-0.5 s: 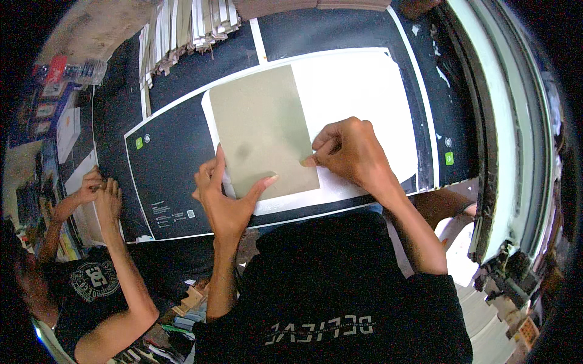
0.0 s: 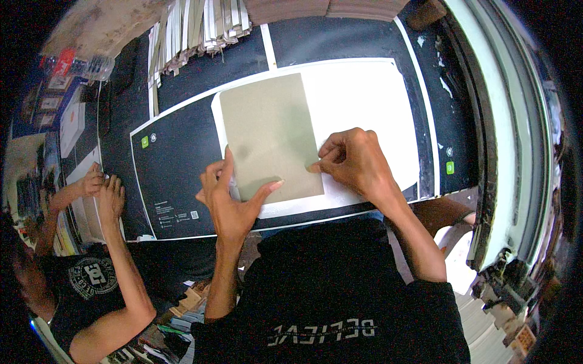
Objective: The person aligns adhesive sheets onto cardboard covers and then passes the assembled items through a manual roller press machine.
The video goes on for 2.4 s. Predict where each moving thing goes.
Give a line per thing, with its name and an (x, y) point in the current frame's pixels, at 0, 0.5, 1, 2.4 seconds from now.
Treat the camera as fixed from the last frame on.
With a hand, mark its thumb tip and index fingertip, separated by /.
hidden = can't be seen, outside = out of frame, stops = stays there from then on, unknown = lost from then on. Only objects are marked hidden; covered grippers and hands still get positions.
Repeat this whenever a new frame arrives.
left hand: (278, 190)/(228, 152) (289, 146)/(250, 99) (308, 133)/(289, 93) (127, 55)/(124, 59)
right hand: (319, 167)/(326, 159) (318, 166)/(328, 160) (324, 165)/(330, 159) (334, 173)/(317, 111)

